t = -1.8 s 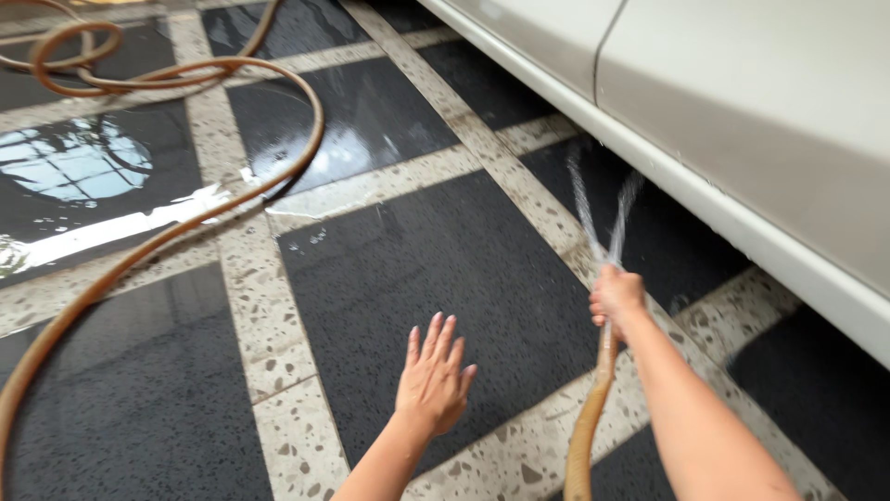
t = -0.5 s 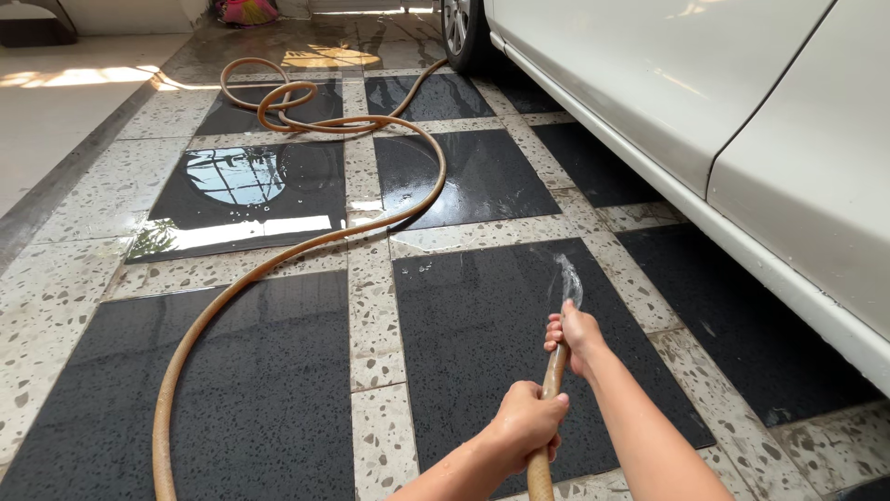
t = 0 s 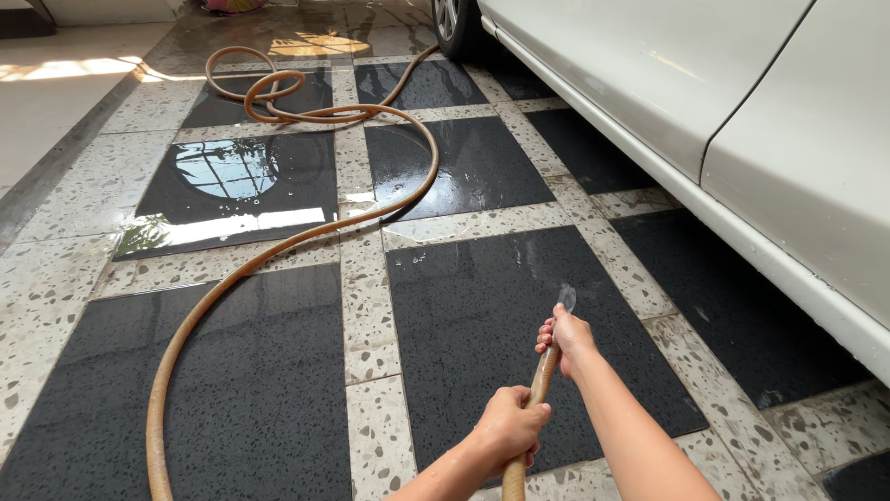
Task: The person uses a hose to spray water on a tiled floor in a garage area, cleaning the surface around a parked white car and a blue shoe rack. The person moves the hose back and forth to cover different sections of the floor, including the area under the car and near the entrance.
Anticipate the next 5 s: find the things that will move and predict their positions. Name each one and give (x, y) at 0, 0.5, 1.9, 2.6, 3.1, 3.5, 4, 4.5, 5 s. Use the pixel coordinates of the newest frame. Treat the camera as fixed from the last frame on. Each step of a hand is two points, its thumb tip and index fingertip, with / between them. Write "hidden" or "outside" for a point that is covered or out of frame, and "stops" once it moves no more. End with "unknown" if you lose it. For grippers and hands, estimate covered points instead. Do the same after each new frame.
tan rubber water hose: (541, 381) (544, 384) (557, 362) (539, 368) (528, 399) (536, 415) (543, 440) (484, 477) (452, 394)
left hand: (548, 407)/(543, 412) (552, 411)/(550, 415) (389, 375)/(366, 350) (398, 380)/(376, 349) (393, 383)/(370, 353) (401, 388)/(377, 362) (413, 390)/(389, 366) (528, 444)/(502, 445) (450, 338)/(445, 342)
right hand: (562, 304)/(550, 321) (565, 296)/(550, 312) (572, 263)/(566, 272) (509, 265)/(508, 277) (501, 310)/(499, 326) (510, 313)/(506, 333) (525, 345)/(521, 363) (518, 338)/(501, 360) (506, 349)/(466, 385)

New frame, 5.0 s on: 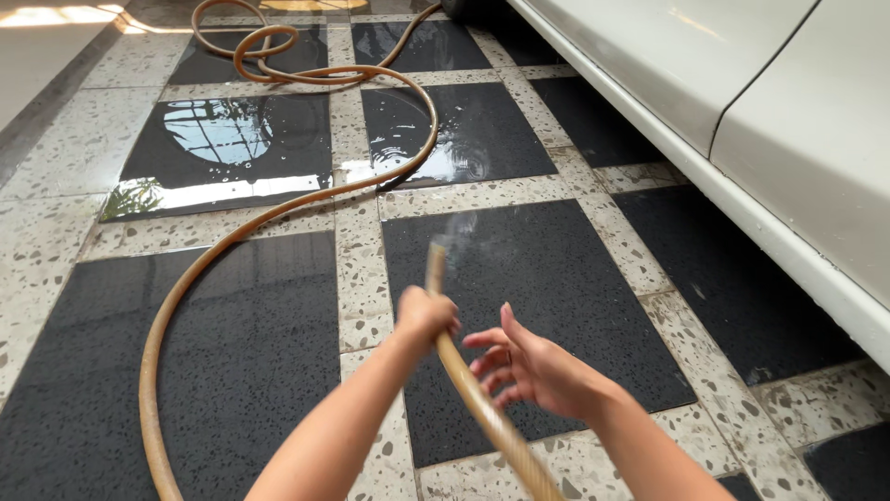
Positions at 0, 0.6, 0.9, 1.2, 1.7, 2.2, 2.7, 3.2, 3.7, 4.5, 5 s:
tan rubber water hose: (452, 359) (349, 320) (297, 349) (265, 363) (219, 403) (239, 391) (242, 387) (243, 362) (241, 337) (250, 329) (252, 328)
left hand: (450, 305)/(446, 309) (299, 256)/(314, 264) (199, 276)/(227, 278) (122, 297)/(159, 298) (95, 330)/(114, 338) (139, 326)/(160, 331) (143, 322)/(161, 326) (141, 277)/(161, 287) (137, 242)/(163, 250) (148, 218)/(175, 234) (165, 216)/(185, 231)
right hand: (505, 313)/(466, 349) (488, 420)/(467, 366) (455, 404)/(435, 380) (420, 397)/(406, 380) (385, 422)/(365, 400) (337, 388)/(343, 377) (331, 376)/(340, 373) (350, 357)/(355, 359) (363, 337)/(363, 346) (362, 360)/(368, 360) (362, 362)/(368, 365)

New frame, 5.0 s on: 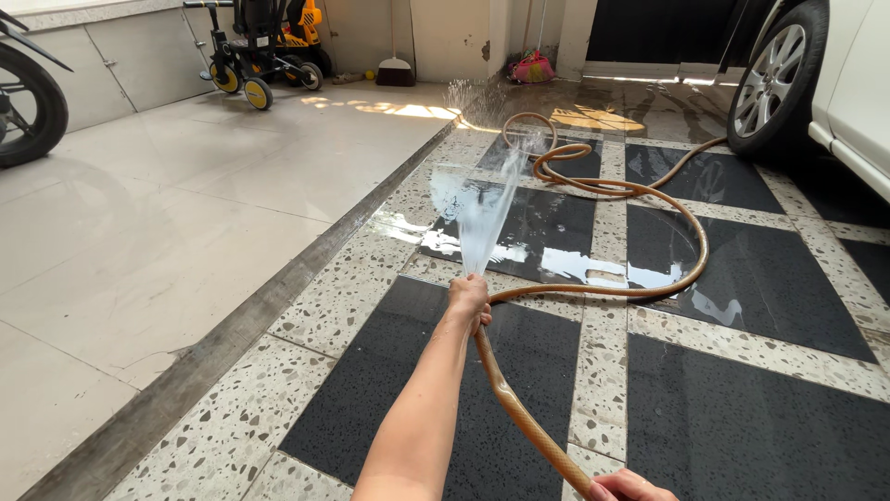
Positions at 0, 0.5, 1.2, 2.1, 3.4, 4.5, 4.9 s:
tan rubber water hose: (502, 392) (513, 395) (549, 398) (627, 438) (645, 431) (680, 420) (660, 391)
left hand: (475, 273)/(483, 289) (489, 276)/(496, 292) (526, 274)/(538, 290) (598, 292)/(610, 311) (618, 303)/(626, 317) (659, 280)/(666, 297) (647, 253)/(653, 273)
right hand: (589, 479)/(592, 486) (595, 483)/(602, 480) outside outside outside/(822, 474) outside (817, 480)/(826, 456)

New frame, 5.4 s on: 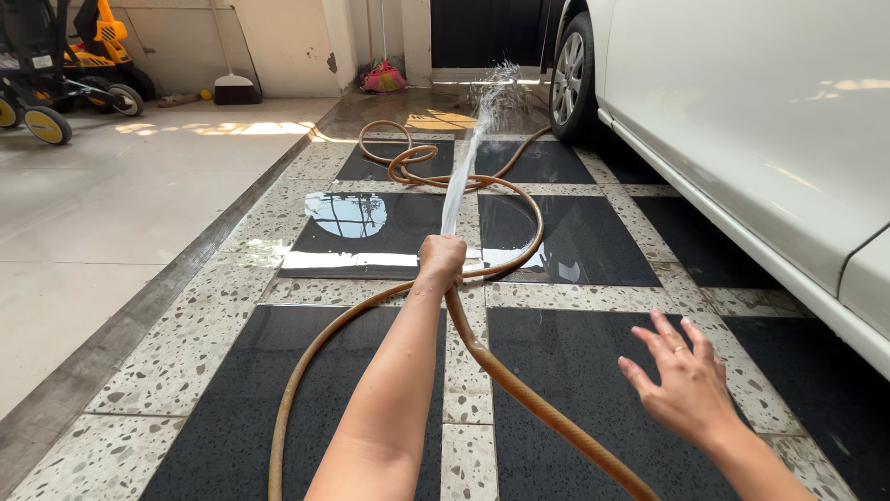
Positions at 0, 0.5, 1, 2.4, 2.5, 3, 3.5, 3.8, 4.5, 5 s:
tan rubber water hose: (478, 351) (494, 383) (517, 389) (541, 405) (554, 408) (625, 383) (542, 399) (442, 413) outside outside
left hand: (450, 233)/(456, 256) (472, 275)/(465, 287) (497, 284)/(496, 291) (523, 297)/(528, 313) (533, 300)/(542, 314) (580, 332)/(619, 371) (555, 348)/(550, 348) (436, 360)/(431, 354) (504, 483)/(505, 485) (438, 479)/(434, 478)
right hand: (624, 367)/(638, 332) (616, 372)/(630, 341) (629, 395)/(641, 368) (651, 435)/(643, 444) (662, 454)/(639, 470) (657, 434)/(653, 460) (564, 357)/(556, 372) (621, 360)/(619, 373) (545, 440)/(542, 461) (526, 455)/(514, 493)

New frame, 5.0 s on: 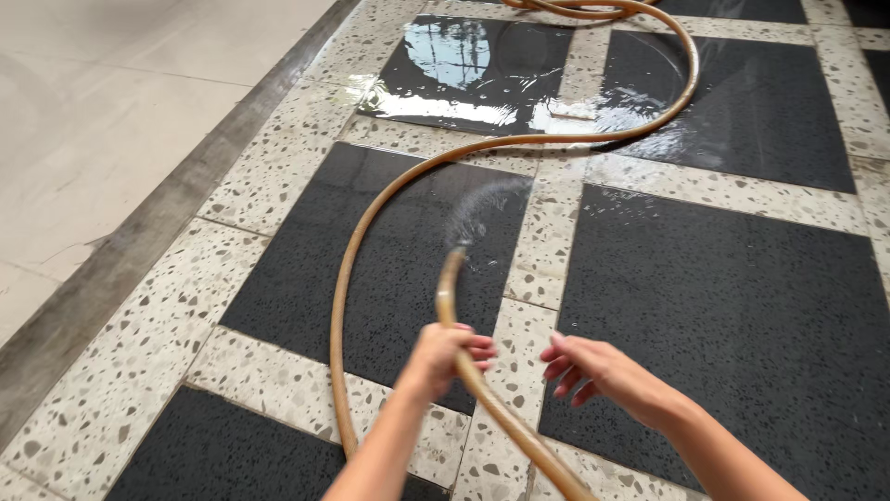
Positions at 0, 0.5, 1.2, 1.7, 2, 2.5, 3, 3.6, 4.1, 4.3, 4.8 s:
tan rubber water hose: (473, 379) (421, 294) (771, 288) (416, 238) (334, 222) (579, 204) outside (880, 359) (731, 331) (788, 356) (854, 383)
left hand: (473, 334)/(470, 332) (445, 291)/(450, 322) (337, 300)/(315, 302) (200, 213)/(170, 219) (167, 243)/(138, 249) (210, 264)/(186, 260) (289, 298)/(263, 300) (392, 287)/(375, 277) (590, 259)/(588, 264) (639, 237)/(637, 245) (669, 256)/(685, 252)
right hand: (560, 334)/(542, 362) (456, 348)/(472, 344) (852, 381)/(863, 365) (468, 278)/(469, 257) (371, 242)/(373, 222) (625, 255)/(634, 244) outside outside outside/(816, 450) outside/(875, 480) outside

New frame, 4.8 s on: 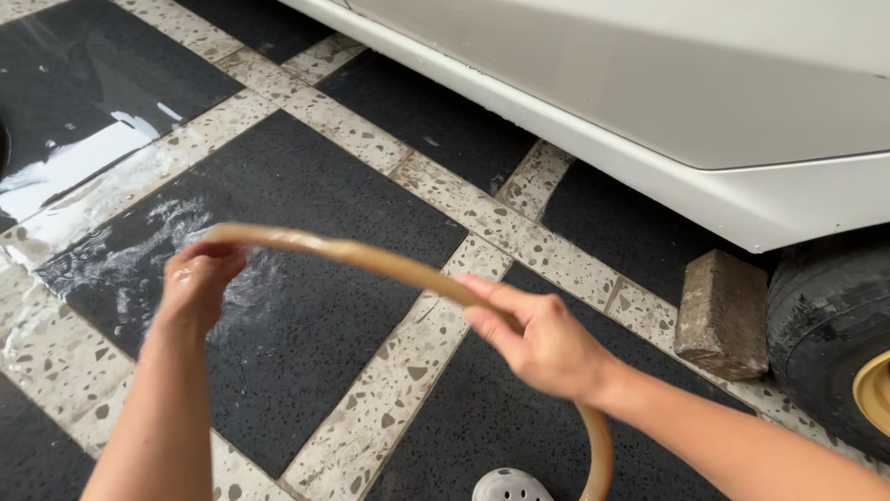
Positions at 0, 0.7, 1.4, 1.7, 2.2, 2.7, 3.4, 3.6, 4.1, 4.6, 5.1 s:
tan rubber water hose: (348, 252) (749, 325) (688, 284) (545, 245) (242, 324) outside outside outside outside outside outside
left hand: (227, 255)/(234, 239) (265, 300)/(246, 281) (301, 319)/(284, 297) (313, 323)/(295, 303) (201, 413)/(182, 380) (20, 454)/(65, 463) outside outside outside outside outside
right hand: (473, 323)/(457, 284) (781, 408)/(778, 393) (700, 342)/(703, 327) (570, 298)/(575, 285) (292, 334)/(307, 324) outside/(106, 490) outside outside outside outside outside

